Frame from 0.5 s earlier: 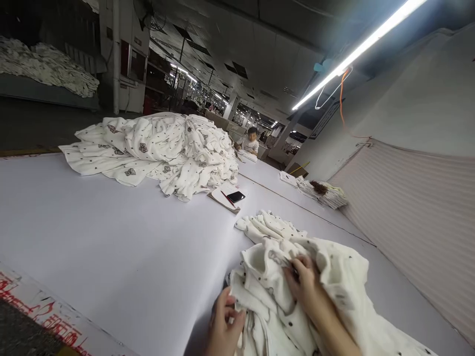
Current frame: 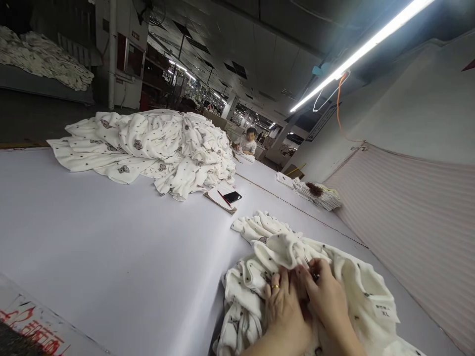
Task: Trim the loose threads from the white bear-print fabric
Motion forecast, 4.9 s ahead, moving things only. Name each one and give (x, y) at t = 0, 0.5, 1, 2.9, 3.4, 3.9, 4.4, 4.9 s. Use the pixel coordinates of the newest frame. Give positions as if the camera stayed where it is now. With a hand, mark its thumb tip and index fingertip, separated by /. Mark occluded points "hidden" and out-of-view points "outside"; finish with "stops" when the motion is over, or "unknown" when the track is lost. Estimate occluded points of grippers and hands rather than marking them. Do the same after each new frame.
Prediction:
black thread snips: (314, 274) (264, 261) (277, 262) (249, 278) (284, 267) (276, 291) (294, 309) (303, 341)
white bear-print fabric bundle: (315, 297) (310, 288) (313, 286) (307, 292) (315, 303) (323, 316) (331, 329) (337, 334)
left hand: (311, 305)/(300, 270) (303, 328)/(309, 320) (261, 270)/(266, 264) unknown
right hand: (302, 264)/(304, 269) (263, 265)/(260, 264) (272, 259)/(271, 261) (251, 283)/(245, 274) (280, 263)/(278, 260) (271, 294)/(268, 279) (291, 305)/(287, 303) (288, 330)/(283, 322)

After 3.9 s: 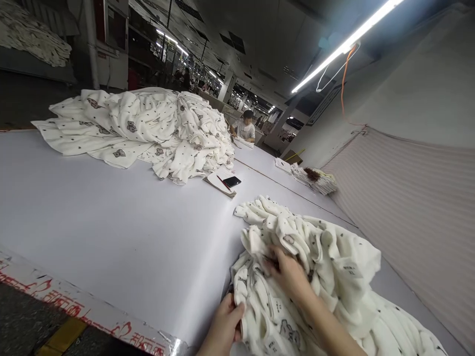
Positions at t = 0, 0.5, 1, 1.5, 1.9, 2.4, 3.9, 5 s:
black thread snips: (274, 263) (290, 277) (297, 301) (299, 290) (279, 301) (295, 292) hidden (278, 267)
white bear-print fabric bundle: (315, 282) (322, 291) (328, 295) (323, 291) (322, 288) (322, 288) (322, 283) (332, 280)
left hand: (251, 302)/(249, 301) (247, 298)/(249, 287) (253, 300)/(255, 283) (257, 306)/(258, 293) (292, 323)/(288, 299) (242, 296)/(240, 289) unknown
right hand: (269, 266)/(267, 253) (288, 274)/(283, 273) (284, 293)/(281, 287) (293, 286)/(292, 285) (271, 302)/(266, 288) (284, 288)/(286, 292) (268, 272)/(260, 268) (283, 267)/(279, 263)

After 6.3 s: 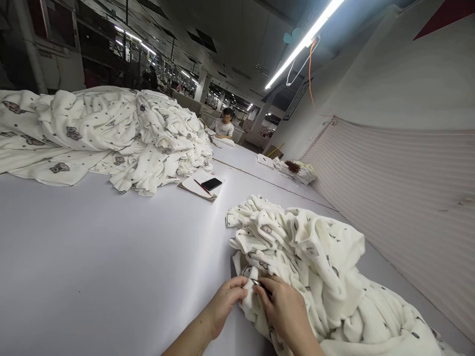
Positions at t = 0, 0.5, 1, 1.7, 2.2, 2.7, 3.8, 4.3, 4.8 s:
black thread snips: (260, 287) (271, 281) (311, 273) (324, 249) (332, 343) hidden hidden hidden (180, 187)
white bear-print fabric bundle: (318, 279) (316, 276) (320, 275) (341, 287) (337, 300) (337, 299) hidden (314, 236) (314, 236)
left hand: (248, 294)/(254, 295) (263, 295)/(267, 294) (250, 268)/(244, 251) (256, 277)/(260, 269) (243, 276)/(244, 269) unknown
right hand: (261, 283)/(255, 281) (265, 282)/(262, 269) (302, 265)/(302, 272) (314, 240)/(311, 247) (321, 327)/(313, 311) (327, 300)/(322, 275) unknown

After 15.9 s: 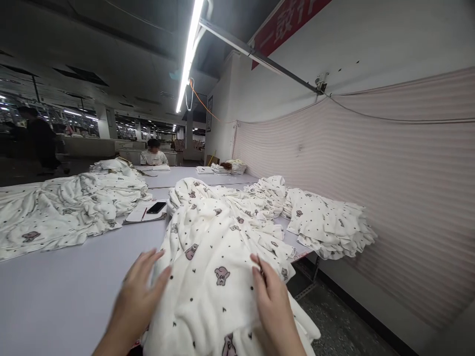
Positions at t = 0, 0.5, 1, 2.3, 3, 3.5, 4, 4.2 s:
black thread snips: (262, 272) (224, 234) hidden (269, 294) (267, 292) (264, 286) (265, 281) (267, 275)
white bear-print fabric bundle: (219, 267) (214, 226) (225, 246) (233, 251) (234, 252) (234, 249) stops
left hand: (163, 266)/(160, 253) (195, 239)/(185, 235) unknown
right hand: (253, 273)/(242, 260) (226, 238)/(222, 234) (267, 252)/(262, 246) (266, 295)/(262, 279) (257, 291)/(255, 276) (259, 285)/(255, 274) (259, 275)/(258, 273) (259, 268)/(257, 270)

